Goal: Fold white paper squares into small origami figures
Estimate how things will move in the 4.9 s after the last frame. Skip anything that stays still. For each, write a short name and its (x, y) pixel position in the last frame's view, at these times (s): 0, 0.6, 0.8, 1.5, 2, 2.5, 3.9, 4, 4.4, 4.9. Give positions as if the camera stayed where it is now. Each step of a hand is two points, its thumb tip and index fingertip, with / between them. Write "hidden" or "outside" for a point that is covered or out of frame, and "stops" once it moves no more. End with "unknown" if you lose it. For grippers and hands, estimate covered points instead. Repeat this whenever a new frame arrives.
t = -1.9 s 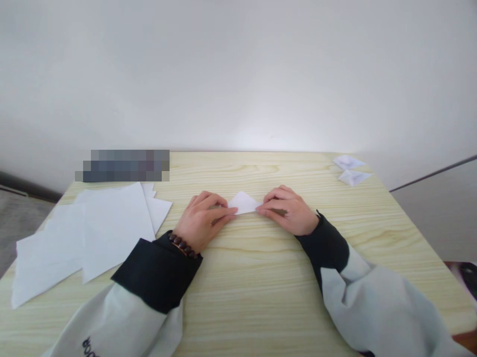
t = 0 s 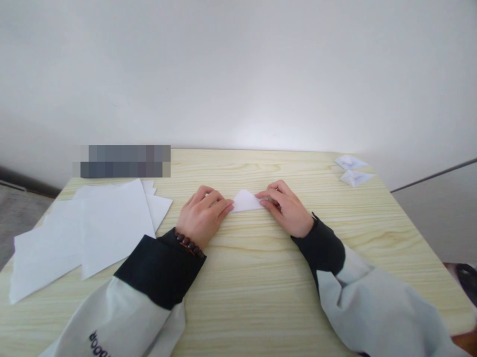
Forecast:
left hand: (234, 206)/(233, 204) (229, 205)/(233, 197) (229, 205)/(232, 196) (242, 210)/(244, 204) (239, 209)/(245, 207) (240, 209)/(246, 210) (228, 204)/(236, 205) (224, 200)/(231, 200) (226, 200)/(233, 198) (235, 209)/(237, 195)
right hand: (263, 201)/(256, 197) (257, 210)/(241, 213) (270, 206)/(252, 214) (261, 212)/(258, 204) (251, 205)/(247, 204) (249, 211)/(245, 208) (261, 205)/(257, 206) (266, 201)/(262, 201) (258, 209)/(256, 211) (255, 208)/(255, 190)

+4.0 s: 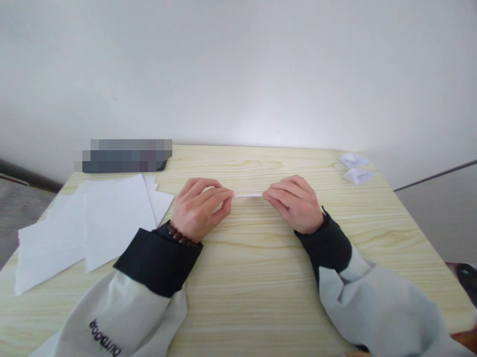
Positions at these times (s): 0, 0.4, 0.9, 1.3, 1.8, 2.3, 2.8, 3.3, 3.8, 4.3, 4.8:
folded white origami paper: (247, 195) (245, 197) (245, 199) (242, 203) (245, 196) (247, 202) (242, 202) (248, 196) (246, 192) (244, 198) (237, 215)
left hand: (226, 197)/(233, 196) (228, 196)/(235, 194) (236, 206)/(239, 191) (236, 204)/(239, 192) (236, 199)/(237, 200) (242, 210)/(248, 202) (241, 208)/(244, 200) (239, 204)/(245, 194) (234, 198)/(238, 184) (239, 207)/(239, 195) (247, 214)/(247, 206)
right hand: (268, 198)/(264, 198) (260, 205)/(258, 208) (256, 205)/(256, 187) (257, 203)/(255, 205) (257, 203)/(251, 201) (265, 197)/(263, 190) (261, 200)/(254, 195) (263, 198)/(256, 199) (265, 196)/(257, 197) (266, 197)/(263, 189) (261, 206)/(256, 205)

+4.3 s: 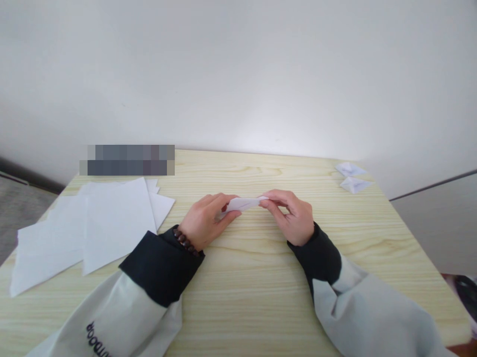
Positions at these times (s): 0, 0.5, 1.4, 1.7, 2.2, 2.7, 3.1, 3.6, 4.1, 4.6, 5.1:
folded white origami paper: (244, 203) (236, 220) (229, 233) (230, 233) (230, 230) (231, 229) (232, 229) (236, 211) (251, 204) (255, 212) (258, 211)
left hand: (239, 212)/(239, 201) (246, 219)/(246, 211) (247, 216)/(244, 221) (247, 218)/(244, 221) (246, 222)/(247, 226) (246, 220)/(245, 224) (246, 220)/(245, 224) (245, 216)/(243, 198) (244, 212)/(241, 200) (245, 215)/(237, 209) (243, 210)/(235, 208)
right hand: (265, 203)/(262, 195) (261, 212)/(255, 211) (255, 227)/(252, 221) (253, 222)/(254, 226) (253, 224)/(252, 231) (263, 218)/(258, 224) (258, 223)/(253, 229) (260, 213)/(261, 221) (263, 207)/(262, 210) (258, 218)/(255, 212) (258, 215)/(254, 210)

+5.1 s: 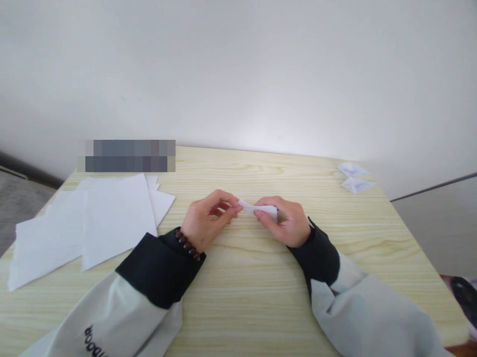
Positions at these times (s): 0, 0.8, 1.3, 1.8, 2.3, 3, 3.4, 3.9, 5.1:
folded white origami paper: (259, 210) (249, 210) (259, 212) (260, 211) (260, 213) (260, 213) (259, 213) (257, 202) (249, 199)
left hand: (243, 209)/(236, 207) (243, 215)/(242, 213) (244, 212)/(240, 209) (242, 212)/(241, 217) (245, 212)/(244, 211) (245, 214)/(246, 217) (245, 215)/(245, 215) (238, 209)/(239, 207) (242, 210)/(235, 207)
right hand: (259, 214)/(255, 209) (257, 216)/(251, 216) (255, 214)/(252, 212) (254, 214)/(252, 205) (255, 215)/(252, 208) (253, 216)/(251, 210) (253, 215)/(253, 209) (255, 208)/(256, 198) (265, 198)/(257, 200)

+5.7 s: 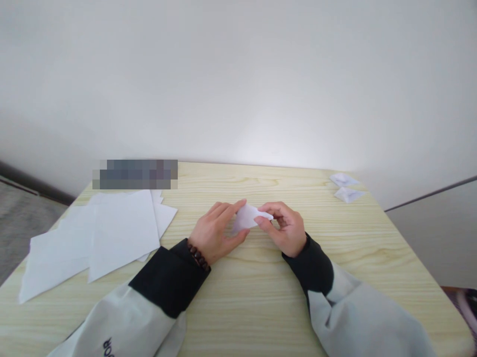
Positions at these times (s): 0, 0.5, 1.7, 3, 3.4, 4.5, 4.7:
folded white origami paper: (248, 217) (255, 217) (243, 220) (244, 230) (244, 229) (246, 223) (245, 222)
left hand: (246, 229)/(246, 202) (255, 233)/(249, 210) (240, 222)/(244, 207) (244, 214)/(246, 215) (245, 215)/(246, 215) (247, 216)/(247, 212) (247, 218)/(248, 220)
right hand: (256, 220)/(259, 212) (258, 221)/(259, 209) (249, 227)/(245, 210) (263, 228)/(244, 218) (254, 223)/(257, 231) (257, 217)/(259, 230) (258, 216)/(258, 228)

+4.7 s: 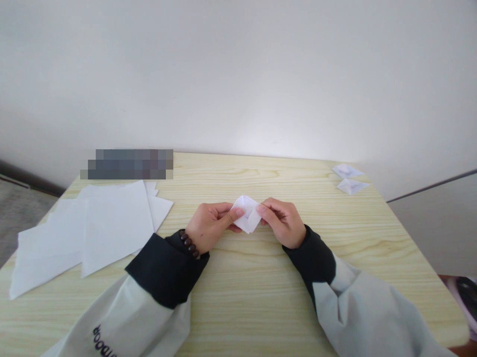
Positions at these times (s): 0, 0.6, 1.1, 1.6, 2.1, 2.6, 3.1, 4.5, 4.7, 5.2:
folded white origami paper: (246, 214) (244, 223) (245, 211) (246, 209) (244, 219) (248, 227) (245, 213) stops
left hand: (248, 211)/(249, 213) (246, 206)/(245, 207) (253, 217)/(251, 218) (251, 213)/(251, 214) (253, 228)/(249, 232) (255, 234)/(251, 241) (253, 222)/(247, 223) (243, 217)/(247, 211) (243, 219)/(249, 215) (242, 216)/(247, 215)
right hand: (259, 209)/(259, 221) (255, 215)/(258, 227) (260, 207)/(259, 221) (260, 205)/(258, 217) (257, 215)/(260, 225) (255, 217)/(253, 223) (259, 207)/(257, 212) (261, 215)/(252, 208) (259, 215)/(249, 213) (254, 218)/(249, 217)

